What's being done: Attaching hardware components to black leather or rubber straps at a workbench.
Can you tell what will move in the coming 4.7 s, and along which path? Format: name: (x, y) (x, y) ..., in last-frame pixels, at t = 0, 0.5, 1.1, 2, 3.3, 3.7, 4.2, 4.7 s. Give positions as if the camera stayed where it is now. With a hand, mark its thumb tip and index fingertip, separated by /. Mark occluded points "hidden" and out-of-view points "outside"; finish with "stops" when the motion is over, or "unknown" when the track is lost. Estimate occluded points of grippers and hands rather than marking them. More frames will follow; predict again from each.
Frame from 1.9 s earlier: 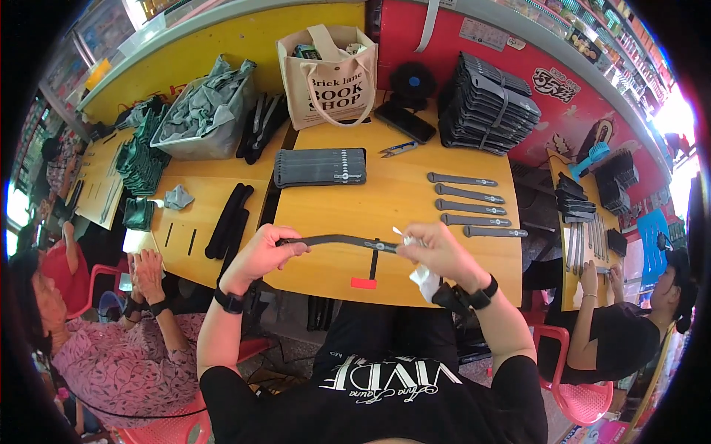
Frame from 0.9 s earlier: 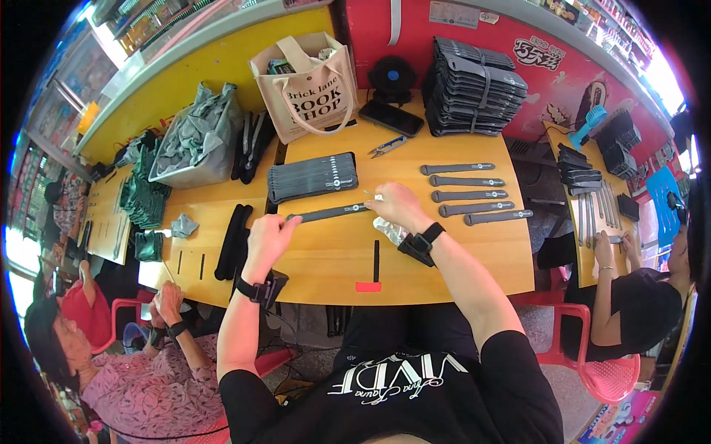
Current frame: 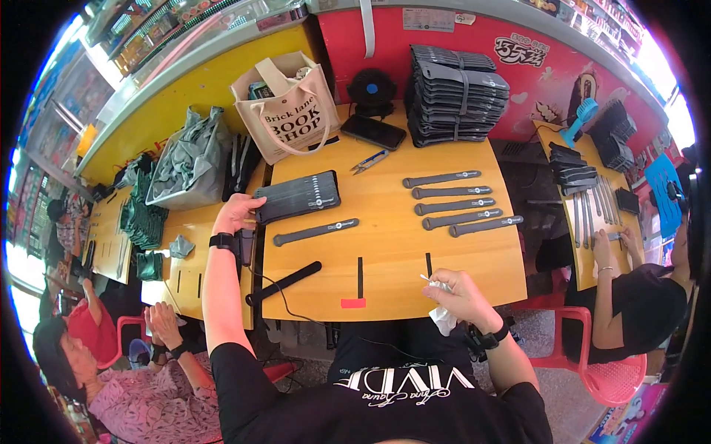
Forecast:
stack of grey and black straps: (298, 196) (298, 197) (300, 196) (300, 180) (305, 177) (318, 175) stops
crumpled white tissue: (442, 317) (417, 285) (368, 210) (380, 181) (375, 204) (387, 281) (399, 313) (387, 246)
small thin pick tool: (427, 279) (394, 241) (348, 169) hidden (345, 168) (358, 234) (370, 275) (359, 202)
left hand: (265, 196)/(262, 202) (267, 194)/(266, 197) (270, 198)/(265, 192) (271, 191)/(270, 186) (278, 183)/(271, 177) (312, 175)/(303, 162) (324, 184)/(308, 167) (320, 187)/(308, 166)
right hand: (425, 289)/(429, 291) (391, 253)/(397, 258) (342, 191)/(349, 171) (342, 184)/(338, 180) (354, 181)/(357, 172) (360, 249)/(363, 241) (372, 289)/(374, 275) (365, 216)/(368, 206)

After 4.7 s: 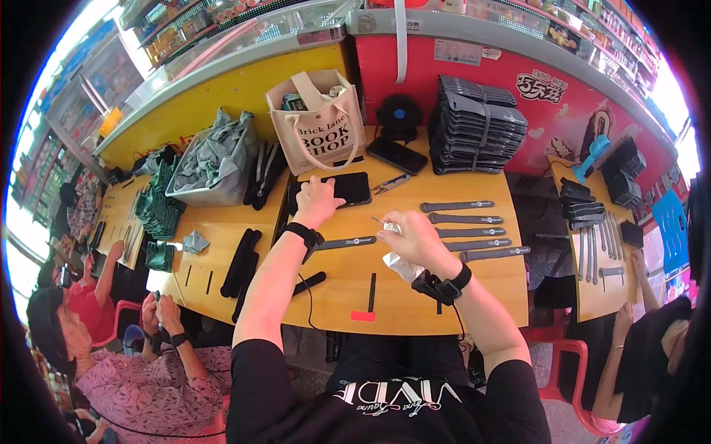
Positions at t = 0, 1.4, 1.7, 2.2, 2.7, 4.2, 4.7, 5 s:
blue-handled thread snips: (391, 184) (348, 208) stops
crumpled white tissue: (401, 265) (372, 217) (381, 232) (394, 258) (419, 364) (423, 356) stops
small thin pick tool: (379, 221) (363, 177) (365, 191) (378, 208) (399, 323) (421, 309) stops
grey logo strap with black back: (309, 283) (309, 283) (309, 283) (309, 283) (308, 280) (403, 317) stops
left hand: (339, 203)/(330, 181) (343, 204)/(335, 181) (340, 202)/(330, 186) (313, 187)/(306, 178) (307, 286)/(303, 282) (405, 303)/(419, 302) stops
right hand: (383, 235)/(387, 226) (366, 192)/(367, 190) (368, 205)/(371, 204) (377, 225)/(377, 229) (401, 336)/(397, 331) (424, 318)/(423, 322) stops

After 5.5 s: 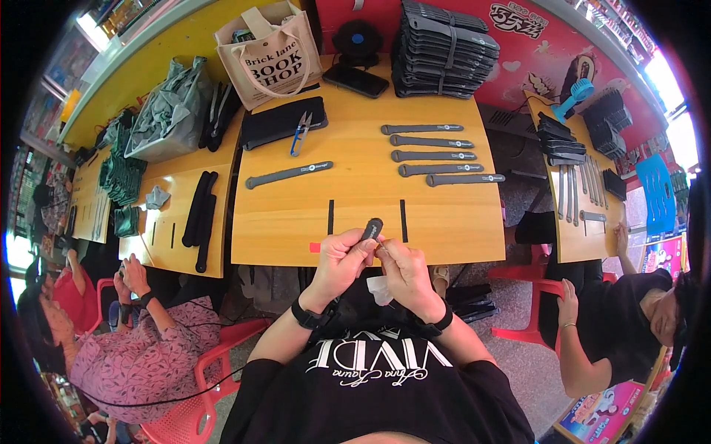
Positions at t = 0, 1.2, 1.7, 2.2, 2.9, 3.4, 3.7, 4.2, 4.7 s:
crumpled white tissue: (379, 290) (391, 303) (450, 281) (387, 289) (391, 286) hidden hidden hidden hidden
grey logo strap with black back: (369, 235) (378, 261) (342, 255) (358, 234) (373, 245) (360, 276) (360, 297) (346, 304) (328, 303)
left hand: (372, 241)/(382, 241) (372, 267)/(379, 264) (335, 258)/(344, 255) (355, 240)/(369, 236) (365, 248)/(373, 239) (372, 247)/(394, 237) (369, 257)/(377, 246) (356, 256)/(361, 250) (350, 253)/(364, 249)
right hand: (381, 250)/(380, 254) (385, 265)/(389, 275) (463, 239)/(463, 242) (383, 244)/(381, 249) (377, 253)/(393, 258) (381, 251)/(398, 258) (377, 263)/(392, 269) (363, 256)/(381, 254) (360, 254)/(365, 247)

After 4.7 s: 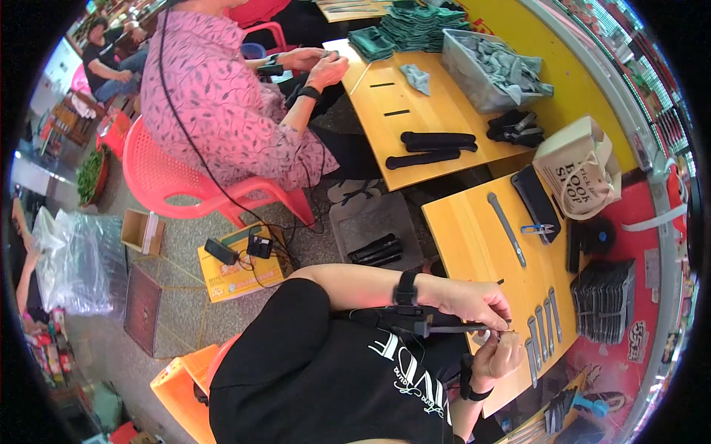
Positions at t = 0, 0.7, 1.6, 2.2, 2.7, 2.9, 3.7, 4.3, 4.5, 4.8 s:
crumpled white tissue: hidden (495, 400) (505, 426) (495, 398) (496, 398) (502, 404) (450, 347) stops
small thin pick tool: hidden hidden hidden (525, 389) (525, 391) (530, 404) (486, 317) stops
grey logo strap with black back: (455, 329) (508, 357) (540, 394) (518, 365) (519, 364) (526, 366) stops
dark grey strap: hidden (400, 152) (487, 290) (486, 335) (475, 329) (472, 323) (472, 313) stops
left hand: (506, 328)/(506, 334) (405, 113)/(411, 117) (510, 280)/(500, 290) (499, 345)/(491, 347) (495, 332)/(488, 336) (497, 319)/(491, 326) (494, 301)/(493, 310) stops
right hand: (494, 329)/(500, 330) (490, 422)/(500, 416) (542, 418)/(532, 421) (523, 386)/(513, 392) (526, 388)/(516, 391) (527, 401)/(519, 400) (484, 324)/(474, 326) (484, 322)/(475, 324) stops

